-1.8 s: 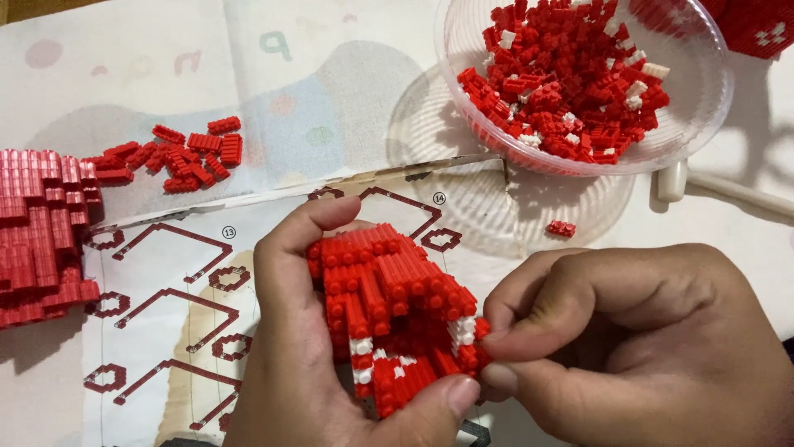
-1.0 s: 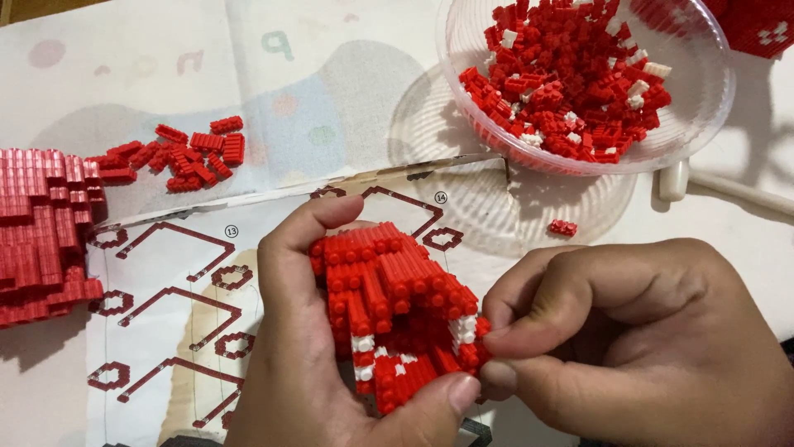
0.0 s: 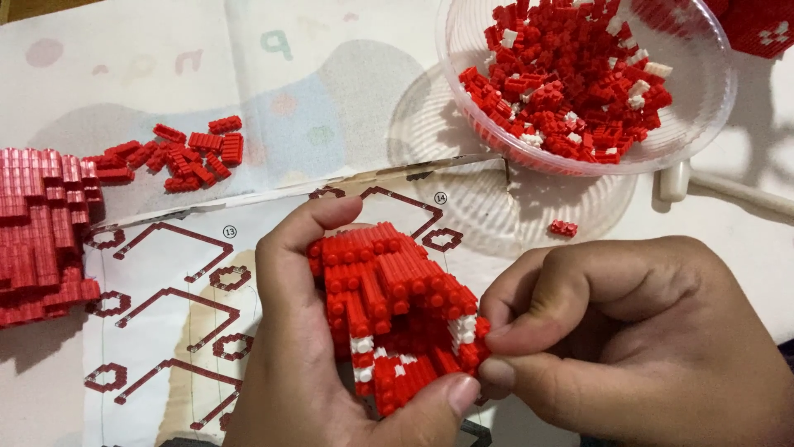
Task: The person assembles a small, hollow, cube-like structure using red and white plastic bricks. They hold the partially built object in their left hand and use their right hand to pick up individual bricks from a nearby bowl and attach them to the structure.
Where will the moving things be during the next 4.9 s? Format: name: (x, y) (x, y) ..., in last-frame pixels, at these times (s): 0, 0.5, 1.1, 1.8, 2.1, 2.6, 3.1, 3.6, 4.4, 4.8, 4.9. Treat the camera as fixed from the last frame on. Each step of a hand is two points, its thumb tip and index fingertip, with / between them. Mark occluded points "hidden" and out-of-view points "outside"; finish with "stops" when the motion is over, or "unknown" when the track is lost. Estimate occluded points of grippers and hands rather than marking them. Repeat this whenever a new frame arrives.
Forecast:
hollow red and white brick structure: (396, 317) (395, 316) (395, 316) (374, 306) (381, 309) (386, 311) (384, 312) (387, 312) (353, 289) (342, 282) (344, 283)
left hand: (488, 373)/(364, 192) (496, 373)/(374, 188) (507, 371)/(386, 185) (437, 370)/(346, 214) (439, 369)/(344, 207) (448, 372)/(350, 209) (451, 372)/(346, 219) (456, 372)/(347, 220) (286, 341)/(341, 185) (180, 338)/(355, 194) (194, 326)/(359, 198)
right hand: (486, 374)/(521, 365) (486, 382)/(517, 363) (488, 396)/(513, 366) (519, 339)/(518, 329) (513, 339)/(491, 333) (484, 356)/(485, 338) (477, 352)/(482, 339) (474, 349)/(483, 338) (697, 96)/(697, 86) (645, 104)/(615, 109) (623, 112)/(596, 122)

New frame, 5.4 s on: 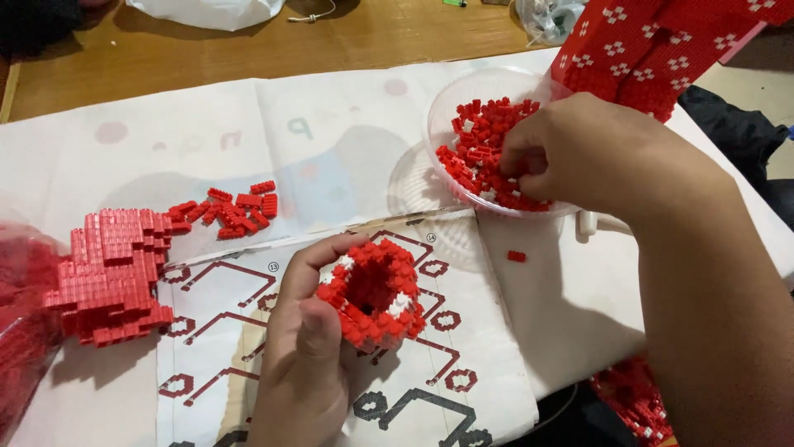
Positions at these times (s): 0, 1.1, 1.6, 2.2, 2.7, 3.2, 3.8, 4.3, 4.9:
hollow red and white brick structure: (371, 294) (373, 299) (375, 298) (376, 298) (377, 298) (377, 298) (379, 295) (377, 298) (386, 299)
left hand: (313, 307)/(362, 247) (319, 314)/(365, 248) (318, 314)/(363, 245) (318, 316)/(367, 246) (326, 313)/(367, 244) (326, 312)/(370, 245) (329, 305)/(373, 244) (328, 307)/(373, 244) (348, 316)/(371, 244)
right hand: (534, 179)/(516, 185) (544, 162)/(550, 153) (526, 178)/(518, 189) (524, 174)/(507, 175) (514, 177)/(501, 185) (516, 180)/(509, 198) (465, 126)/(477, 119) (514, 108)/(521, 105) (528, 285)/(524, 275)

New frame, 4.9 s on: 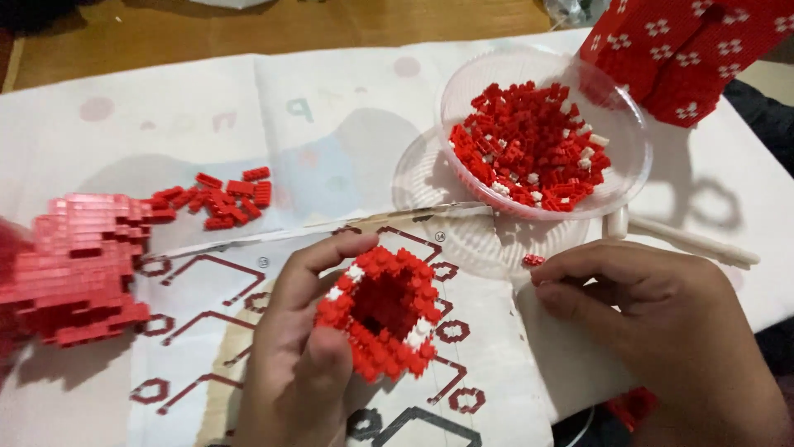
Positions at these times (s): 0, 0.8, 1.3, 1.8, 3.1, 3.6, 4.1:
hollow red and white brick structure: (381, 313) (405, 328) (406, 332) (404, 330) (411, 332) (426, 327) (418, 331)
small white brick: hidden hidden (561, 277) hidden (520, 278) stops
left hand: (328, 342)/(368, 244) (365, 369)/(372, 290) (368, 373)/(384, 278) (372, 350)/(397, 256) (464, 398)/(404, 270) (456, 388)/(427, 254) (444, 371)/(426, 259)
right hand: (543, 293)/(540, 281) (551, 281)/(557, 262) (553, 292)/(558, 259) (554, 271)/(554, 266) (522, 347)/(540, 323) unknown

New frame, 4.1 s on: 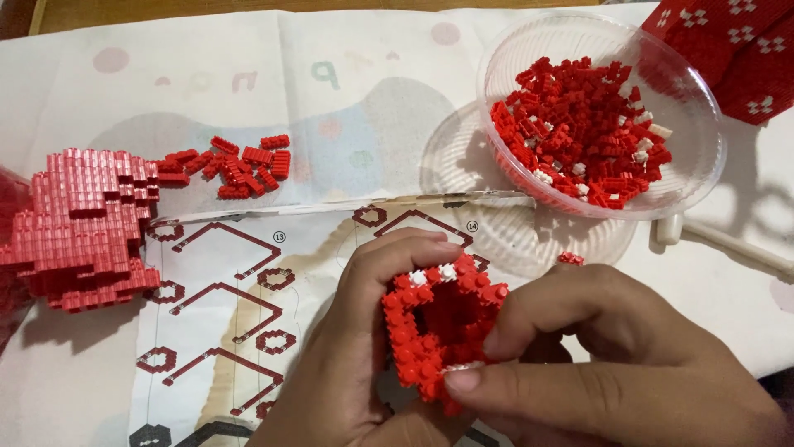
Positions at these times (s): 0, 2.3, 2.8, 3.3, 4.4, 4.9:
hollow red and white brick structure: (440, 330) (487, 347) (496, 351) (457, 297) (455, 326) (460, 330)
small white brick: hidden hidden hidden (488, 327) (491, 329) (495, 365)
left hand: (466, 378)/(456, 251) (497, 416)/(486, 271) (520, 419)/(500, 287) (473, 359)/(443, 227) (448, 350)/(457, 261) (444, 380)/(467, 259)

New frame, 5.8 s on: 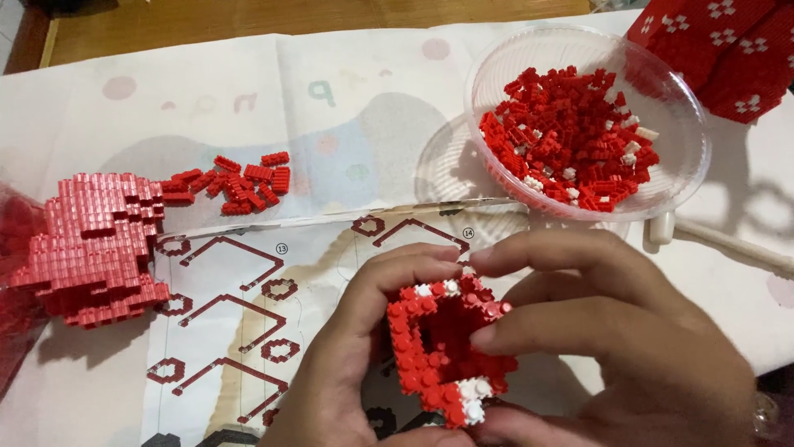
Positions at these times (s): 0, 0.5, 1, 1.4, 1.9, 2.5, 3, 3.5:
hollow red and white brick structure: (449, 346) (437, 320) (423, 320) (433, 328) (426, 329) (430, 327) (424, 329) (421, 326)
small white brick: (473, 411) (455, 372) (431, 373) (445, 383) (438, 386) stops
left hand: (457, 423)/(456, 272) (452, 395)/(432, 246) (451, 387)/(411, 245) (462, 399)/(421, 254) (456, 392)/(424, 257) (468, 408)/(426, 259) (466, 414)/(425, 259) (468, 402)/(427, 264)
right hand: (486, 410)/(481, 340) (565, 374)/(542, 322) (560, 400)/(541, 390) (561, 327)/(552, 319) (585, 274)/(582, 263) (668, 245)/(664, 230) (581, 142)/(558, 141) (540, 111)/(520, 125)

